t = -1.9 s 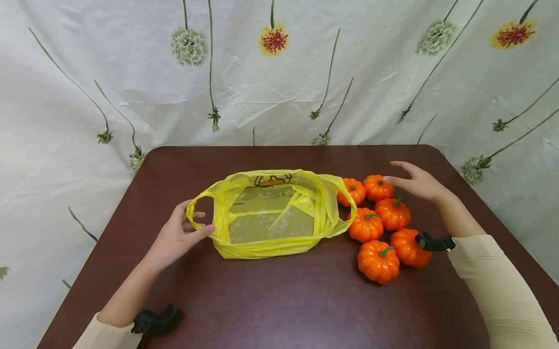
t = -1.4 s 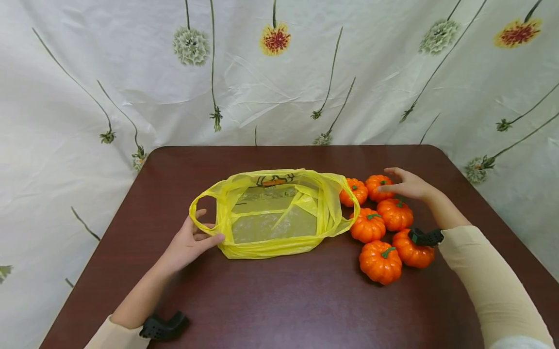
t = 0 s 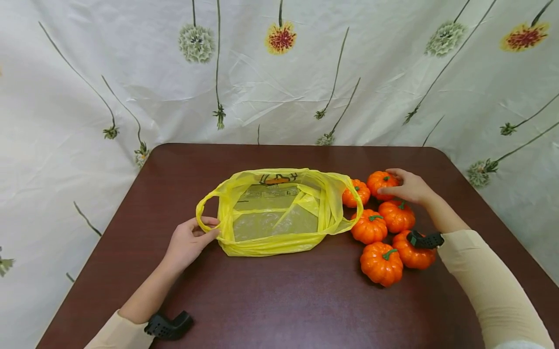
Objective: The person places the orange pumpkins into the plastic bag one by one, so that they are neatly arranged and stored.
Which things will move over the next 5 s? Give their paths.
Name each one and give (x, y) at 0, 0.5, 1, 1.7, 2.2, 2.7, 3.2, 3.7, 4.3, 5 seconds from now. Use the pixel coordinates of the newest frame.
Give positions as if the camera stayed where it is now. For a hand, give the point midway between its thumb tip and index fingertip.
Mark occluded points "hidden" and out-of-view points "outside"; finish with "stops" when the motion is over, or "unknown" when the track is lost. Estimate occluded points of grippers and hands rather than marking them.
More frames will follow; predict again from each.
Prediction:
small orange pumpkin: (383, 185) (385, 174) (377, 167) (352, 163) (330, 166) (311, 171) (286, 180) (264, 189) (251, 195) (246, 198)
right hand: (371, 179) (373, 169) (366, 162) (340, 159) (319, 160) (299, 166) (275, 175) (251, 185) (238, 191) (234, 194)

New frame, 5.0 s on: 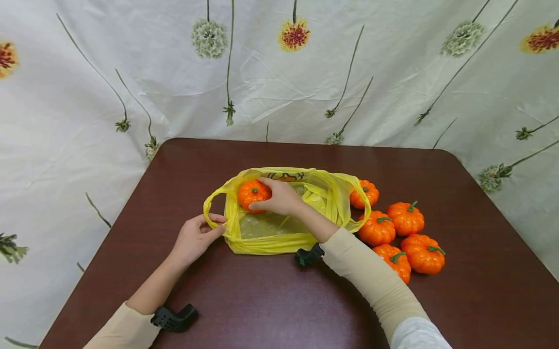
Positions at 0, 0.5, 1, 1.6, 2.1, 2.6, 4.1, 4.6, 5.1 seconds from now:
small orange pumpkin: (364, 194) (364, 194) (364, 194) (364, 194) (364, 194) (364, 194) (364, 193) (365, 192) (368, 177)
small orange pumpkin: (391, 264) (391, 264) (391, 264) (391, 264) (391, 264) (391, 264) (406, 269) (406, 270) (409, 275)
right hand: (242, 191) (241, 192) (247, 192) (270, 187) (299, 170) (331, 161) (349, 186) (347, 188) (354, 171)

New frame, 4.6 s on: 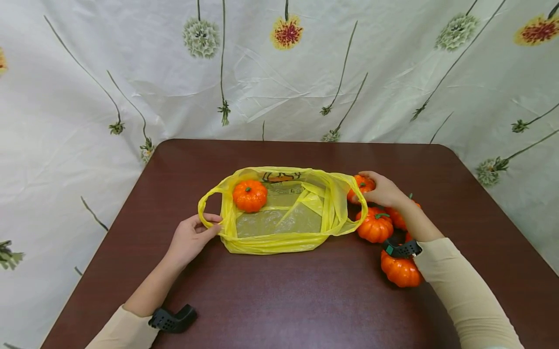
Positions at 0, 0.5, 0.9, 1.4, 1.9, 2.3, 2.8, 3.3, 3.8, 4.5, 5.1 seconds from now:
small orange pumpkin: (361, 189) (363, 174) (363, 165) (351, 162) (331, 166) (314, 170) (296, 181) (284, 188) stops
right hand: (344, 185) (350, 168) (349, 160) (337, 156) (318, 160) (302, 166) (282, 175) (270, 182) (270, 182) stops

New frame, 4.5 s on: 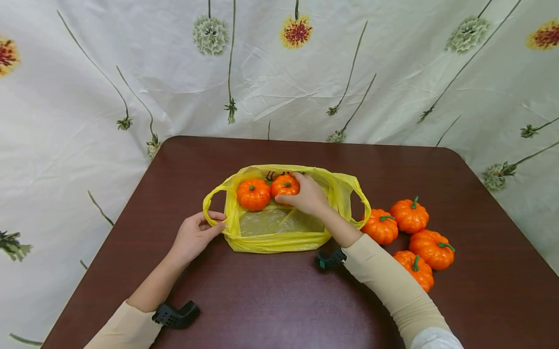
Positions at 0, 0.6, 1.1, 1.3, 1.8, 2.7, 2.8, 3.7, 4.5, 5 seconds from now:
small orange pumpkin: (413, 270) (413, 270) (413, 270) (413, 270) (413, 270) (413, 270) (413, 270) (413, 270) (405, 269) (402, 270)
right hand: (273, 184) (272, 185) (280, 183) (286, 183) (307, 178) (364, 174) (372, 176) (406, 191) (397, 202) (396, 206)

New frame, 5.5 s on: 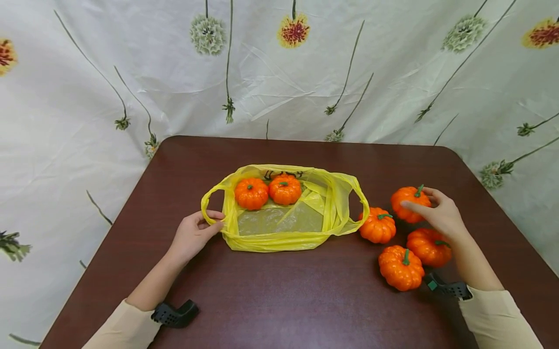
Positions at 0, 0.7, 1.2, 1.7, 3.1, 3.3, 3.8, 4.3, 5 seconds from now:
small orange pumpkin: (411, 205) (407, 197) (398, 192) (384, 188) (325, 185) (321, 185) (314, 185) (312, 189) (318, 187)
right hand: (402, 195) (400, 187) (390, 181) (375, 177) (316, 175) (312, 175) (303, 176) (301, 179) (307, 177)

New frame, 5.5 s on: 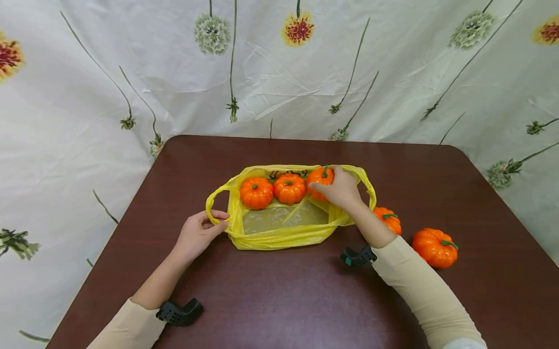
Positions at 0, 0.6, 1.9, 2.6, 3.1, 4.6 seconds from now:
right hand: (309, 175) (309, 176) (327, 179) (364, 195) (377, 204) (372, 213)

